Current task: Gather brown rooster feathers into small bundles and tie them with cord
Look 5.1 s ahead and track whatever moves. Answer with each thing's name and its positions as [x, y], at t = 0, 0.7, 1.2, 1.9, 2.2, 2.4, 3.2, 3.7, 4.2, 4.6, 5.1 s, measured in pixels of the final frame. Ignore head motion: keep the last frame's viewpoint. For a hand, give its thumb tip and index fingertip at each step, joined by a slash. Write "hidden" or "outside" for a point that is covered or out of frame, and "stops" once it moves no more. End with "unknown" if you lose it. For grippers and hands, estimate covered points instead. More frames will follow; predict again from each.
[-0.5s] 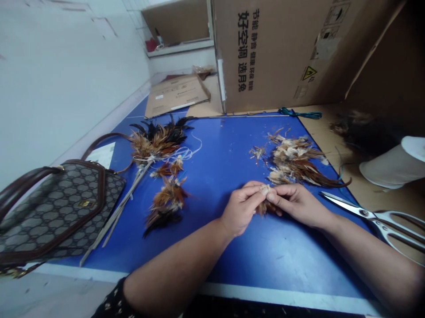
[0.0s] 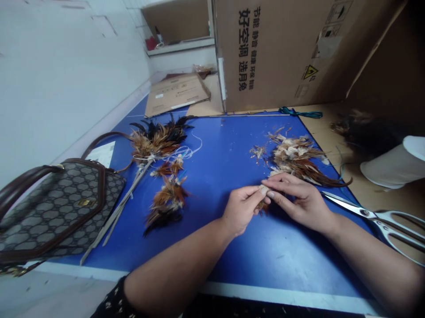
small brown feather bundle: [264, 198] [274, 219] [267, 204] [266, 194] [266, 194] [266, 194] [262, 191] stops
tuft of brown and cream feathers: [279, 173] [279, 173] [279, 173] [278, 178] [279, 176] [284, 172] [265, 185] hidden hidden hidden hidden
left hand: [267, 189]/[269, 200] [286, 211]/[280, 221] [270, 192]/[272, 205] [262, 187]/[268, 191] [262, 187]/[267, 193] [263, 187]/[267, 194] [269, 189]/[269, 195] [264, 186]/[264, 192] [262, 184]/[263, 186] [261, 183]/[259, 186] [261, 184]/[260, 192]
right hand: [272, 195]/[262, 182] [280, 205]/[283, 212] [275, 197]/[262, 188] [280, 183]/[280, 182] [287, 174]/[286, 177] [292, 169]/[291, 171] [271, 184]/[271, 184] [268, 187]/[267, 190] [272, 183]/[273, 184] [267, 191]/[269, 194] [279, 186]/[278, 191]

